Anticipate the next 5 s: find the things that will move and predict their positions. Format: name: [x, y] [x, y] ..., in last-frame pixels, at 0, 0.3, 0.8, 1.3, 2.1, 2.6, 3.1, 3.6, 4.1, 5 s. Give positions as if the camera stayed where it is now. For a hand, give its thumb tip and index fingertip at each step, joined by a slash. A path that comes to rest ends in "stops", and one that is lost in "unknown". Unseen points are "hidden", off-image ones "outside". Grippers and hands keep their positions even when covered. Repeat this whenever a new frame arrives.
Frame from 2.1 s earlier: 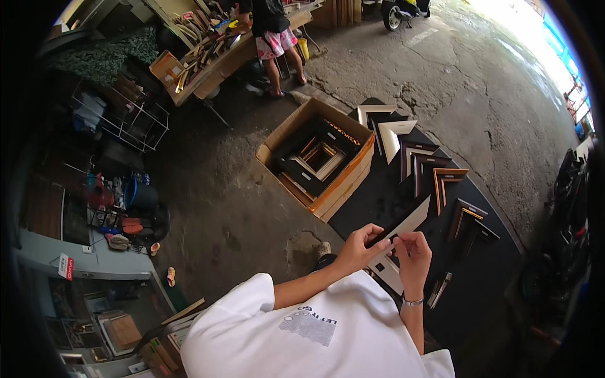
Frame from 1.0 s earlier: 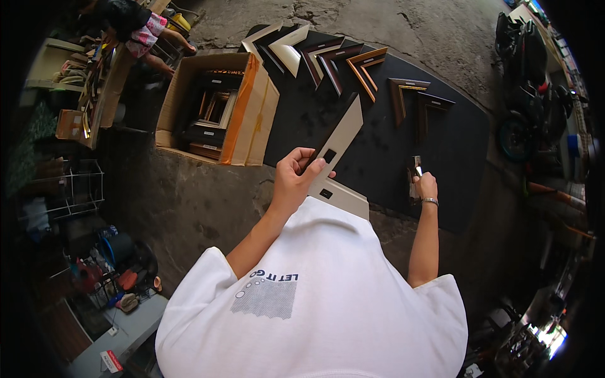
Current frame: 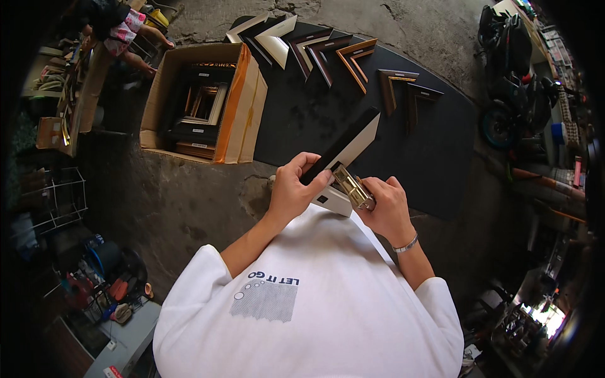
metal staple gun: [354, 188] [384, 175] [407, 167] stops
red-brown frame corner with beige back: [326, 170] [327, 163] [317, 139] [200, 128] [231, 150] [223, 150] [197, 144] stops
dark brown frame corner with black back: [313, 49] [313, 49] [313, 49] [313, 49] [313, 49] [313, 49] [313, 49] [344, 79] [259, 100] [268, 92]
left hand: [328, 173]/[323, 164] [331, 162]/[326, 157] [333, 169]/[315, 139] [215, 137]/[197, 109] [229, 163]/[224, 125] [222, 156]/[218, 130] [237, 138]/[231, 128] [323, 115]/[325, 78] [261, 101]/[255, 102] [272, 114]/[270, 104]
right hand: [356, 202]/[362, 191] [371, 179]/[376, 174] [401, 157]/[403, 166] [401, 98]/[403, 97] [302, 112]/[309, 106] [355, 93]/[362, 93] [312, 84]/[324, 73] [366, 118]/[353, 111] [322, 116]/[324, 119] [343, 120]/[343, 121]

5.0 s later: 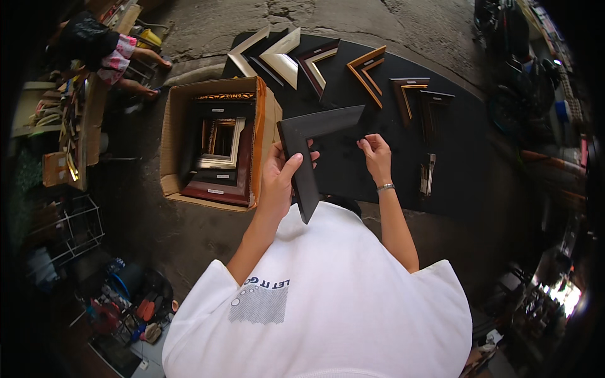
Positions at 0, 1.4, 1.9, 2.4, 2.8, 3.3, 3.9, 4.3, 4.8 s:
metal staple gun: [427, 174] [427, 174] [427, 174] [427, 178] [421, 204] [421, 202] [424, 201] [460, 157] [429, 168]
dark brown frame corner with black back: [295, 132] [385, 158] [389, 159] [396, 166] [401, 171] [406, 169] [411, 168] [378, 170] [322, 198]
small black velcro patch: [360, 142] [384, 179] [381, 179] [384, 187] hidden hidden hidden [382, 193] [340, 209]
left hand: [301, 153]/[295, 140] [380, 183]/[372, 162] [382, 182]/[374, 163] [385, 191]/[377, 170] [397, 194]/[388, 174] [400, 197]/[392, 176] [403, 195]/[397, 175] [383, 188]/[366, 166] [328, 184]/[323, 174]
right hand: [363, 138]/[363, 139] [389, 186]/[391, 175] [420, 178]/[431, 179] [420, 166]/[423, 179] [418, 206]/[424, 196] [418, 207]/[422, 196] [419, 206]/[426, 196] [450, 154]/[445, 150] [421, 165]/[426, 163]

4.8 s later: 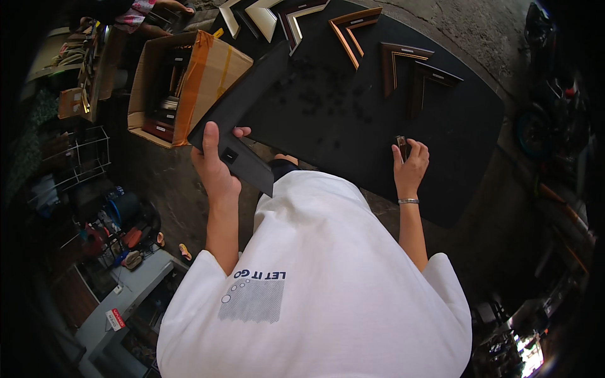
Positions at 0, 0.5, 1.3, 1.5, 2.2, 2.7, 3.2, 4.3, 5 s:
metal staple gun: [402, 148] [403, 160] [403, 160] [403, 160] [403, 160] [403, 160] [403, 160] [390, 160] [359, 166]
dark brown frame corner with black back: [210, 140] [235, 160] [276, 145] [279, 148] [304, 161] [316, 167] [320, 172] [301, 165] [312, 167]
small black velcro patch: [230, 155] [262, 165] [297, 163] [299, 166] [317, 176] [326, 184] [328, 189] [315, 179] [322, 181]
small black velcro patch: hidden hidden [291, 125] [294, 126] [322, 131] [337, 141] [341, 147] [328, 138] hidden
left hand: [211, 125]/[225, 117] [237, 162]/[236, 133] [290, 134]/[287, 123] [292, 134]/[288, 125] [315, 138]/[314, 136] [330, 146]/[325, 145] [334, 149]/[330, 148] [322, 144]/[317, 143] [334, 147]/[326, 142]
right hand: [396, 143]/[404, 143] [332, 112]/[333, 107] [296, 124]/[297, 119] [299, 123]/[301, 118] [414, 141]/[413, 141] [342, 150]/[346, 136] [344, 155]/[350, 144] [378, 168]/[382, 161] [354, 174]/[364, 177]

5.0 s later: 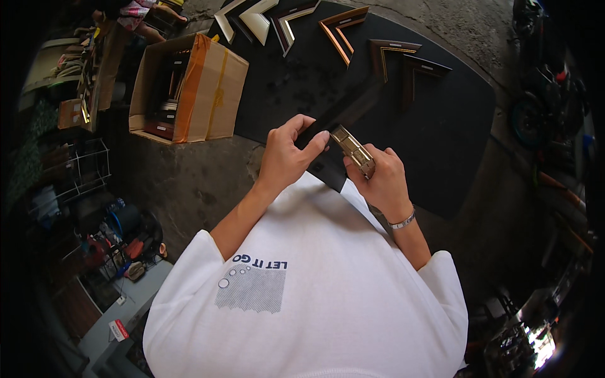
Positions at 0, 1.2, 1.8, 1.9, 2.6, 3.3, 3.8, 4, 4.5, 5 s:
metal staple gun: [353, 151] [399, 145] stops
dark brown frame corner with black back: [306, 151] [184, 114] [142, 62] [150, 57] [160, 55] stops
maroon frame corner with cream trim: [278, 18] [278, 18] [278, 18] [278, 18] [278, 18] [278, 18] [274, 39] [270, 70] [272, 39] [281, 31]
left hand: [326, 132]/[318, 130] [215, 142]/[216, 136] [134, 93]/[132, 79] [154, 96]/[150, 77] [169, 85]/[165, 68] [182, 124]/[181, 114] [260, 97]/[261, 89] [283, 83]/[287, 78] [279, 45]/[279, 40] [289, 31]/[274, 33]
right hand: [348, 160]/[358, 162] [331, 88]/[333, 62] [176, 66]/[170, 46] [182, 64]/[176, 44] [180, 54]/[182, 46] [278, 50]/[296, 34] [287, 91]/[302, 66] [291, 123]/[303, 96] [375, 73]/[390, 67] [370, 76]/[388, 61]

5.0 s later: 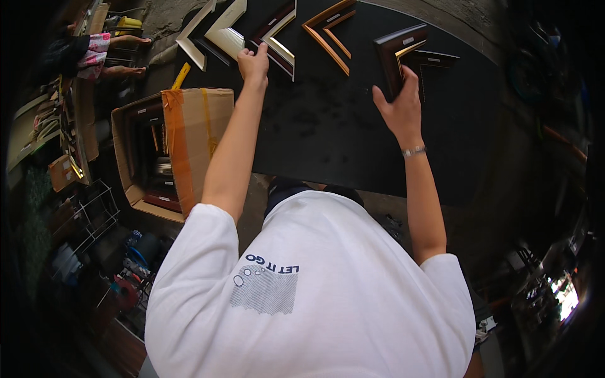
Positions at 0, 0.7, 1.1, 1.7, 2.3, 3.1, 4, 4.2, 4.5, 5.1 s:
metal staple gun: [416, 158] [416, 158] [416, 158] [416, 158] [416, 158] [419, 157] [326, 188] [329, 188] [332, 190] [342, 174]
brown frame corner with gold trim: [388, 48] [232, 151] [245, 125] [305, 124] [297, 129] [289, 130] [300, 166] [301, 166] [305, 167] [301, 162]
small black velcro patch: hidden hidden [352, 97] [296, 156] [291, 155] hidden hidden hidden hidden hidden
left hand: [268, 42]/[251, 45] [238, 150]/[240, 143] [257, 150]/[256, 130] [298, 159]/[298, 149] [287, 159]/[290, 152] [283, 162]/[286, 152] [298, 183]/[297, 170] [300, 184]/[300, 171] [304, 186]/[304, 174] [297, 174]/[296, 157]
right hand: [380, 90]/[398, 70] [327, 88]/[333, 84] [355, 99]/[355, 95] [303, 153]/[304, 149] [421, 153]/[437, 154] [408, 170]/[407, 161] [331, 196]/[341, 195] [334, 198]/[343, 196] [339, 202]/[348, 196] [342, 186]/[349, 176]

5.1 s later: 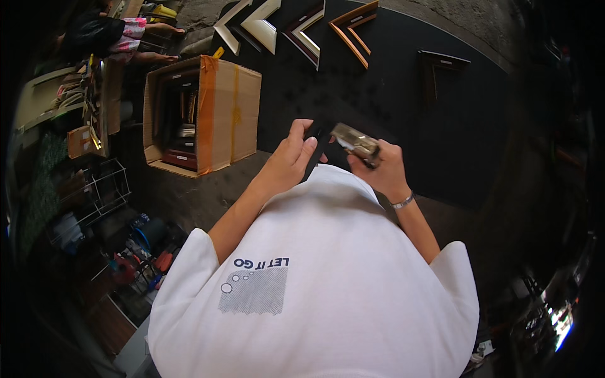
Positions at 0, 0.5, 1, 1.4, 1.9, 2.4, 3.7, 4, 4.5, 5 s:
metal staple gun: [355, 144] [425, 140] [424, 147] [424, 147] [424, 147] [424, 147] [314, 154] [315, 153] [344, 144] [423, 156]
brown frame corner with gold trim: [319, 127] [248, 118] [234, 132] [250, 155] [269, 149] [262, 150] [283, 151] [281, 151] [299, 148] [232, 151]
small black velcro patch: hidden hidden [260, 140] [271, 163] [285, 164] [275, 169] hidden hidden hidden hidden
small black velcro patch: hidden hidden hidden [355, 104] [283, 122] [281, 122] hidden hidden hidden hidden
left hand: [314, 138]/[314, 125] [264, 114]/[266, 101] [240, 131]/[235, 110] [247, 142]/[247, 131] [281, 129]/[288, 118] [274, 128]/[283, 127] [291, 133]/[293, 120] [291, 133]/[296, 120] [305, 125]/[309, 114] [235, 169]/[241, 148]
right hand: [354, 158]/[362, 150] [417, 140]/[424, 150] [363, 103]/[363, 98] [357, 104]/[358, 99] [293, 119]/[286, 115] [294, 117]/[293, 109] [321, 165]/[329, 157] [321, 161]/[331, 160] [342, 150]/[349, 148] [420, 140]/[419, 145]

